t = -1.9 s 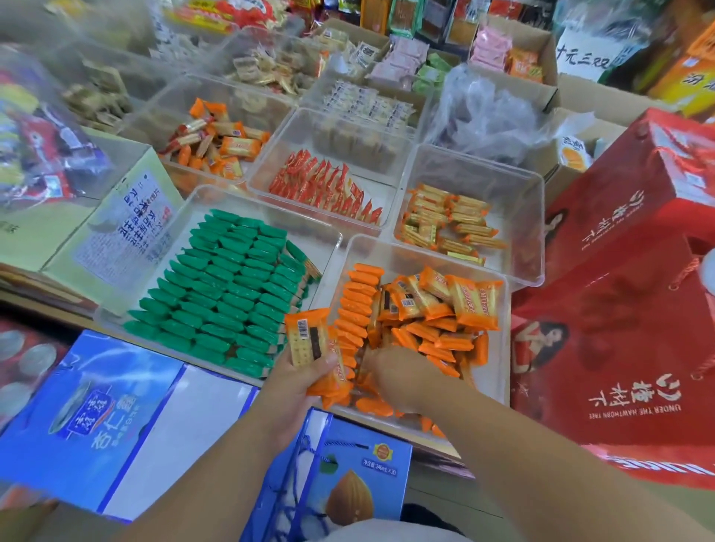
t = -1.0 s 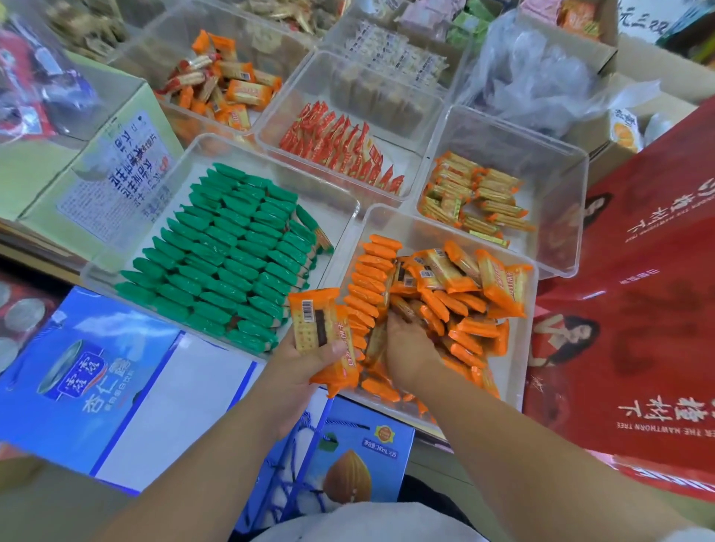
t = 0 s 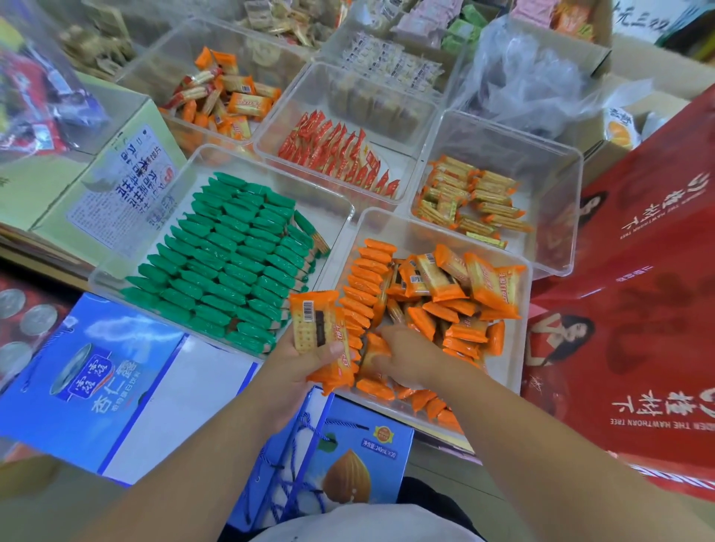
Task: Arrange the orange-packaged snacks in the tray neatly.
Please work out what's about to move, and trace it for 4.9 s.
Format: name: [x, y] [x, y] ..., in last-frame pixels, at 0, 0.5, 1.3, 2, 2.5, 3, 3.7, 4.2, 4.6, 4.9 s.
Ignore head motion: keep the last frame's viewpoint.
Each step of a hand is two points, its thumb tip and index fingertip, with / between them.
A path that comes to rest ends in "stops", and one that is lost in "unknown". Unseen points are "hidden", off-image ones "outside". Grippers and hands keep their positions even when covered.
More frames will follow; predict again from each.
orange snack packets with barcode: [320, 333] [340, 323] [362, 325] [318, 330] [338, 306] [424, 289] [366, 294] [359, 315] [414, 300] [459, 303]
orange and gold snack packet: hidden hidden [394, 376] [363, 346] [384, 351] stops
orange and gold snack packet: hidden hidden hidden hidden hidden hidden [390, 323] [373, 331] [388, 340] [388, 340]
left hand: [344, 348]/[340, 322] [361, 336]/[349, 312] [376, 332]/[380, 318] [339, 337]/[339, 322] [347, 320]/[342, 305] [402, 321]/[399, 287] [351, 308]/[349, 290] [345, 320]/[350, 309] [389, 317]/[396, 311] [397, 350]/[391, 303]
right hand: [374, 357]/[371, 338] [374, 367]/[372, 350] [371, 341]/[374, 324] [371, 344]/[364, 334] [384, 352]/[383, 344] [389, 358]/[395, 363] [394, 324]/[393, 311] [392, 325]/[385, 329] [406, 308]/[386, 307] [433, 313]/[433, 302]

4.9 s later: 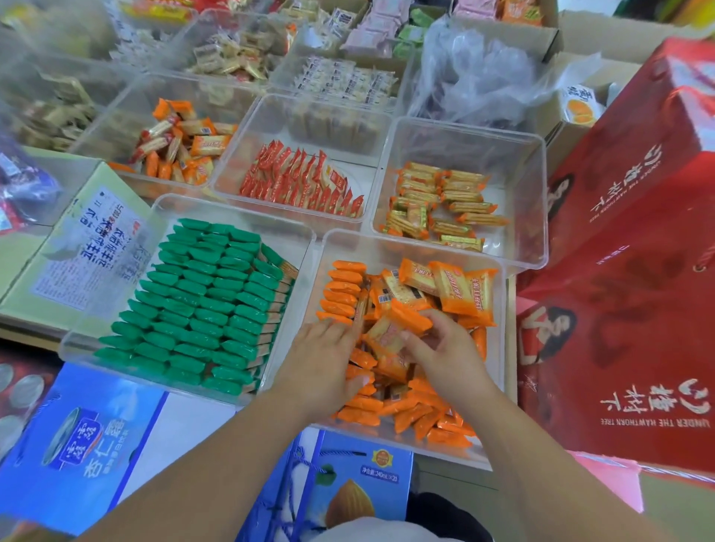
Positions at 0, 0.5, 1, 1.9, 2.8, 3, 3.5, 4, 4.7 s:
orange snack packets with barcode: [397, 330] [368, 335] [365, 358] stops
left hand: [373, 374]/[363, 324] [354, 395]/[350, 352] [354, 395]/[357, 344] [347, 394]/[364, 360] [348, 391]/[354, 343] [348, 394]/[355, 348] [349, 392]/[355, 346] [349, 393]/[354, 349] [354, 335]/[341, 279]
right hand: [401, 331]/[399, 321] [373, 329]/[371, 321] [378, 339]/[372, 343] [381, 350]/[384, 329] [379, 340]/[360, 327] [376, 335]/[365, 326] [377, 327]/[365, 314] [366, 333]/[367, 330] [370, 276]/[371, 267]

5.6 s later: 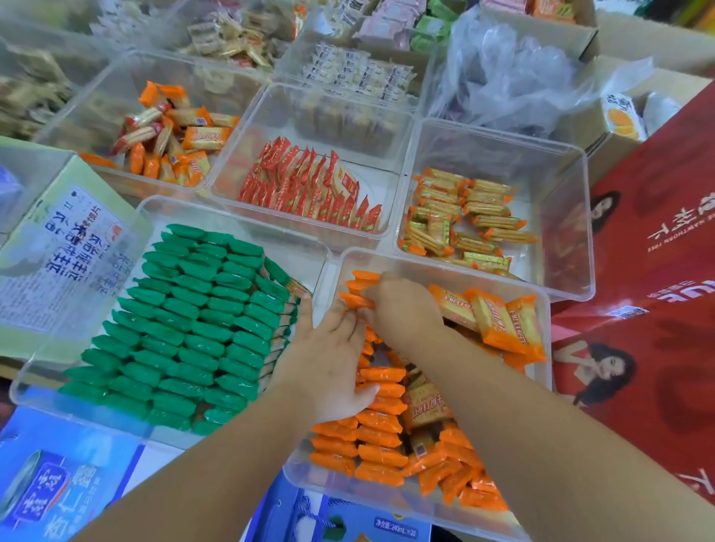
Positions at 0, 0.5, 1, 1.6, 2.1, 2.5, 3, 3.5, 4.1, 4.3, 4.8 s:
orange and gold snack packet: hidden hidden hidden [405, 331] [393, 348] [392, 355] [386, 359] [395, 363] stops
orange and gold snack packet: hidden hidden hidden hidden hidden hidden hidden hidden [416, 343] [401, 332] [401, 342]
left hand: [380, 380]/[361, 311] [380, 381]/[364, 309] [380, 384]/[363, 308] [383, 405]/[388, 359] [386, 392]/[399, 356] [382, 394]/[383, 370] [378, 386]/[381, 342] [378, 383]/[391, 348] [374, 379]/[393, 348] [369, 382]/[393, 355] [370, 381]/[384, 328]
right hand: [358, 300]/[362, 297] [366, 299]/[380, 300] [365, 295]/[383, 297] [419, 328]/[415, 311] [401, 350]/[385, 336] [380, 365]/[381, 341] [382, 363]/[385, 345] [416, 371]/[442, 338] [428, 337]/[429, 313] [410, 337]/[405, 324] [398, 343]/[394, 331]

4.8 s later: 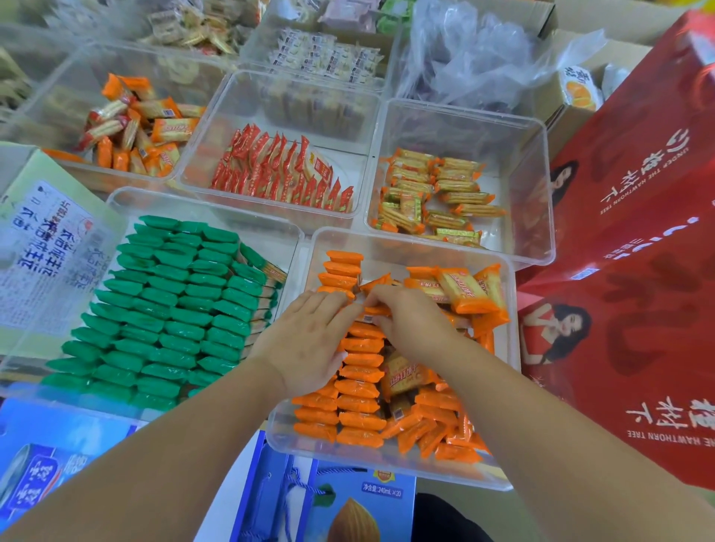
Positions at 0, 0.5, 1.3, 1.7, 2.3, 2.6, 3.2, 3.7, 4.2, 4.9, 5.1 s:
orange and gold snack packet: hidden hidden [382, 298] [386, 275] [373, 303] stops
orange and gold snack packet: hidden hidden hidden hidden [392, 314] [392, 318] [401, 316] [382, 276] [369, 285] [366, 286] [362, 284]
left hand: [347, 353]/[358, 301] [349, 354]/[364, 309] [351, 351]/[366, 311] [354, 349]/[367, 308] [348, 353]/[359, 309] [354, 353]/[367, 304] [362, 354]/[367, 299] stops
right hand: [372, 315]/[368, 305] [374, 279]/[367, 269] [403, 311]/[377, 283] [401, 282]/[390, 261] [374, 333]/[368, 296] [394, 327]/[360, 291] [405, 320]/[396, 306] [381, 279]/[388, 268] [361, 288]/[360, 279] [361, 278]/[357, 279] [360, 279]/[357, 279]

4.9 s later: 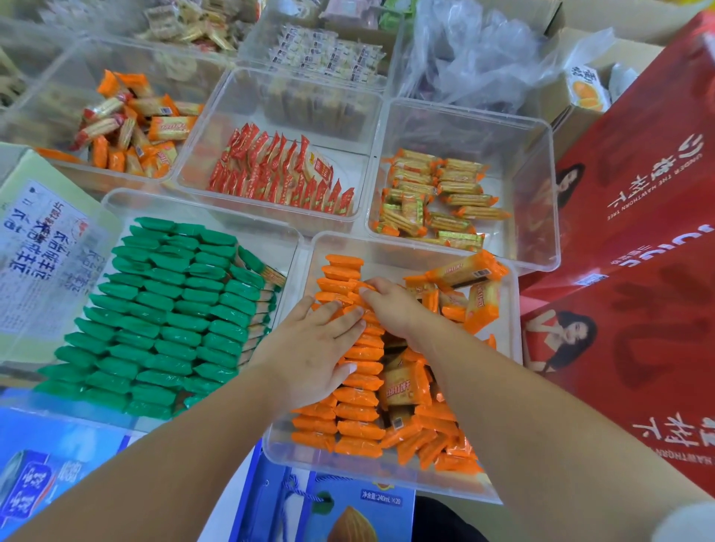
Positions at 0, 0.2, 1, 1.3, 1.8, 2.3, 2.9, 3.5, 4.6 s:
small bunch of orange snack packets: hidden hidden [429, 346] [429, 346] [425, 350] [431, 271] [375, 272] [387, 272] [371, 271]
left hand: [360, 359]/[369, 311] [360, 359]/[369, 311] [353, 364]/[361, 318] [354, 366]/[361, 319] [356, 361]/[364, 315] [356, 362]/[361, 318] [354, 364]/[358, 321] [358, 362]/[363, 318] [354, 367]/[358, 324]
right hand: [361, 283]/[358, 284] [361, 284]/[357, 283] [354, 399]/[361, 424] [349, 400]/[350, 420] [430, 370]/[407, 327] [422, 279]/[420, 245] [370, 287]/[377, 255] [388, 263]/[386, 276] [380, 257]/[378, 279]

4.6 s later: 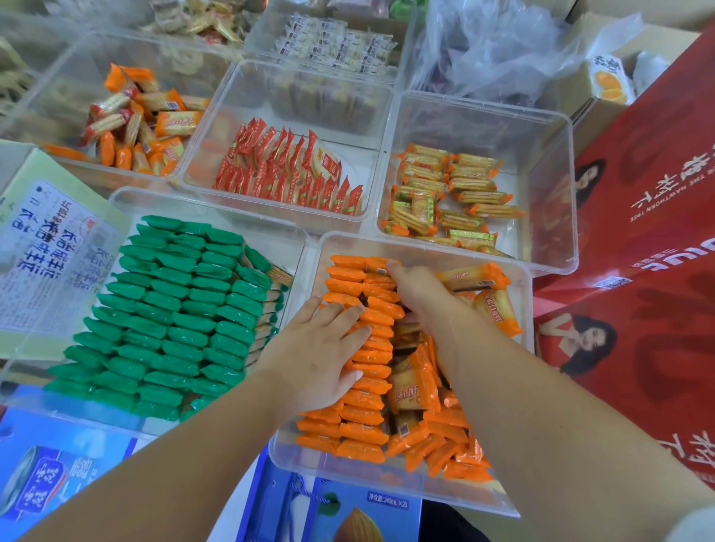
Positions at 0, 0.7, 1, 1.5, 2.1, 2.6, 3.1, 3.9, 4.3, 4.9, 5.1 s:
handful of orange snack packets: hidden hidden [428, 428] [428, 428] [428, 428] [445, 417] [437, 417] [438, 415] [432, 411] [435, 406] [437, 403]
left hand: [362, 371]/[366, 326] [365, 369]/[369, 324] [365, 364]/[371, 322] [365, 365]/[369, 322] [418, 434]/[419, 349] [471, 474]/[450, 367] [452, 457]/[450, 373] [442, 457]/[460, 373] [447, 449]/[455, 372] [451, 440]/[471, 383] [471, 447]/[470, 377]
right hand: [389, 257]/[386, 279] [405, 273]/[398, 306] [387, 286]/[377, 308] [416, 370]/[429, 329] [485, 482]/[484, 417] [486, 452]/[478, 404] [490, 448]/[480, 400] [491, 447]/[482, 397] [492, 446]/[483, 398] [496, 447]/[486, 395] [496, 450]/[498, 393]

